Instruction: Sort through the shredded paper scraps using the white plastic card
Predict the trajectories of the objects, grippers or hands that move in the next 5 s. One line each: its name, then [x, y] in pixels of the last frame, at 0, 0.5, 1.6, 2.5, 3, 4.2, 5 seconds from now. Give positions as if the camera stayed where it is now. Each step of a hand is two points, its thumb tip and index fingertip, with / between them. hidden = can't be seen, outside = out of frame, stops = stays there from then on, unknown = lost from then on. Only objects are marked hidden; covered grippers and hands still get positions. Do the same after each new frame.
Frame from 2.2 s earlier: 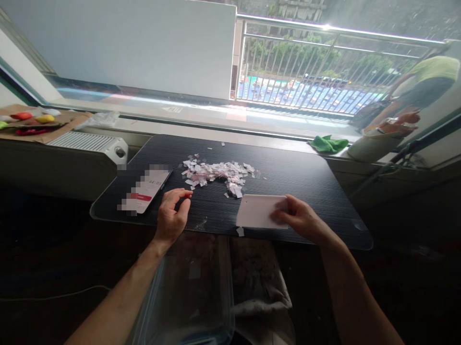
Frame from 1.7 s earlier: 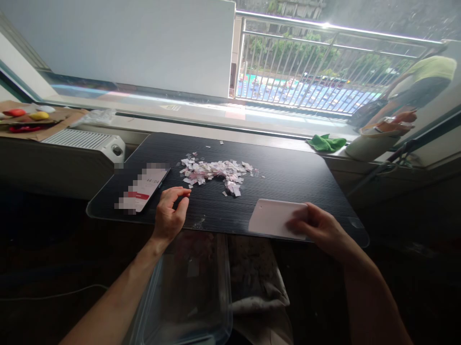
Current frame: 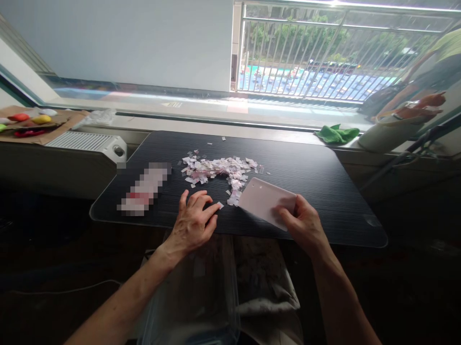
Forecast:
white plastic card: [267, 203] [267, 200] [269, 206] [271, 210] [267, 210] [286, 208] [276, 222]
left hand: [216, 214]/[222, 207] [214, 211]/[220, 203] [205, 208]/[210, 203] stops
right hand: [276, 207]/[279, 207] [274, 205]/[277, 203] [277, 210]/[282, 208] [283, 215]/[289, 215] [281, 215]/[288, 216] [298, 213]/[302, 212] [288, 224]/[291, 222]

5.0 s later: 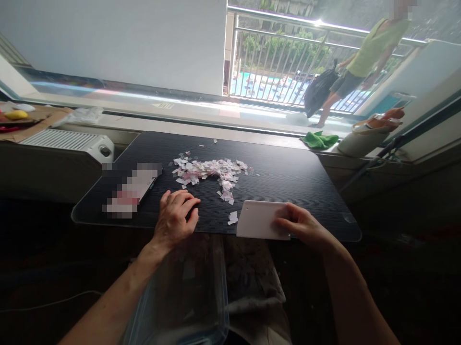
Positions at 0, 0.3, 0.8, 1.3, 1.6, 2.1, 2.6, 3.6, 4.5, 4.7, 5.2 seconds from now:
white plastic card: [264, 220] [267, 211] [267, 214] [270, 213] [272, 210] [264, 213] [277, 211] [233, 209] [272, 211] [278, 218] [275, 210]
left hand: [195, 209]/[200, 203] [196, 208]/[200, 203] [201, 212]/[207, 206] [218, 227]/[226, 221] [207, 220]/[213, 213] [200, 212]/[206, 206] [201, 209]/[206, 204] [186, 201]/[194, 197] stops
right hand: [274, 222]/[278, 220] [277, 215]/[283, 215] [275, 217]/[282, 216] [279, 216]/[285, 217] [280, 214]/[286, 214] [275, 217]/[281, 216] [286, 216]/[291, 215] [242, 211]/[245, 209] [280, 214]/[284, 214] [289, 222]/[295, 222] [284, 214]/[288, 211]

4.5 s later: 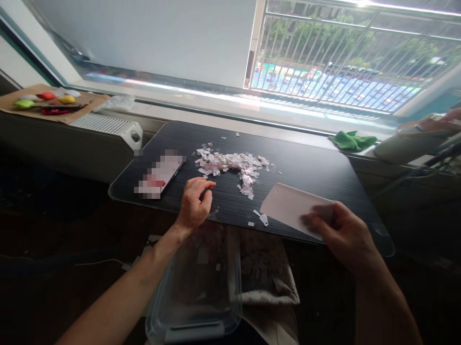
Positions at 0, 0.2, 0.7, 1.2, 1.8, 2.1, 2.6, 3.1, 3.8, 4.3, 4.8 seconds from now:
white plastic card: [295, 211] [301, 219] [298, 210] [296, 222] [279, 206] [280, 210] [283, 212] [299, 215] [297, 210] [279, 197] [276, 193]
right hand: [305, 215]/[309, 215] [315, 224]/[319, 225] [309, 215]/[312, 212] [306, 226]/[307, 220] [289, 210]/[292, 207] [290, 213]/[291, 209] [294, 216]/[297, 213] [308, 218]/[314, 216] [309, 215]/[313, 212] [290, 197]/[292, 199] [287, 196]/[290, 199]

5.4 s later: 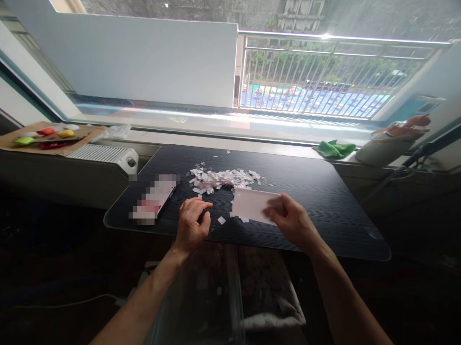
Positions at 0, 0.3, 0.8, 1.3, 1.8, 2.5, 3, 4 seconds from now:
white plastic card: [257, 206] [273, 212] [288, 218] [289, 216] [285, 220] [295, 220] [291, 224] [269, 214]
right hand: [267, 208]/[272, 209] [282, 214]/[286, 214] [295, 222]/[300, 222] [296, 221]/[303, 222] [292, 222]/[297, 221] [306, 223]/[311, 222] [299, 227]/[300, 222] [280, 214]/[283, 212]

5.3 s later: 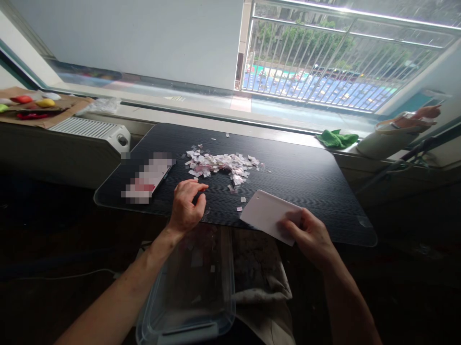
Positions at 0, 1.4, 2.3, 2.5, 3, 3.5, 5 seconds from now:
white plastic card: [271, 217] [263, 216] [240, 226] [236, 238] [246, 237] [265, 188] [261, 183]
right hand: [281, 220]/[284, 220] [271, 221]/[274, 221] [249, 233]/[251, 231] [249, 241]/[246, 237] [260, 231]/[258, 226] [275, 191]/[277, 188] [271, 188]/[273, 185]

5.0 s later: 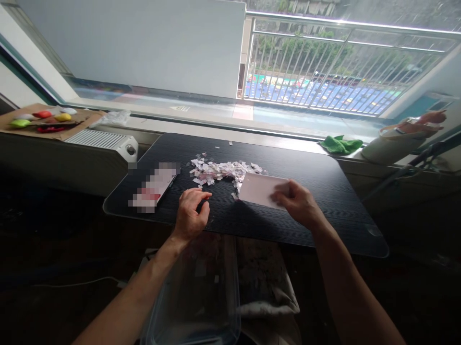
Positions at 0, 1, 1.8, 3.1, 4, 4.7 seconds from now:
white plastic card: [264, 191] [263, 199] [299, 216] [247, 212] [245, 225] [271, 193]
left hand: [206, 201]/[212, 198] [206, 202]/[211, 198] [206, 202]/[212, 198] [204, 200]/[210, 196] [202, 200]/[210, 196] [214, 207]/[222, 201]
right hand: [275, 196]/[277, 193] [271, 204]/[274, 202] [308, 220]/[313, 219] [259, 213]/[260, 212] [258, 228]/[258, 227] [277, 200]/[281, 199]

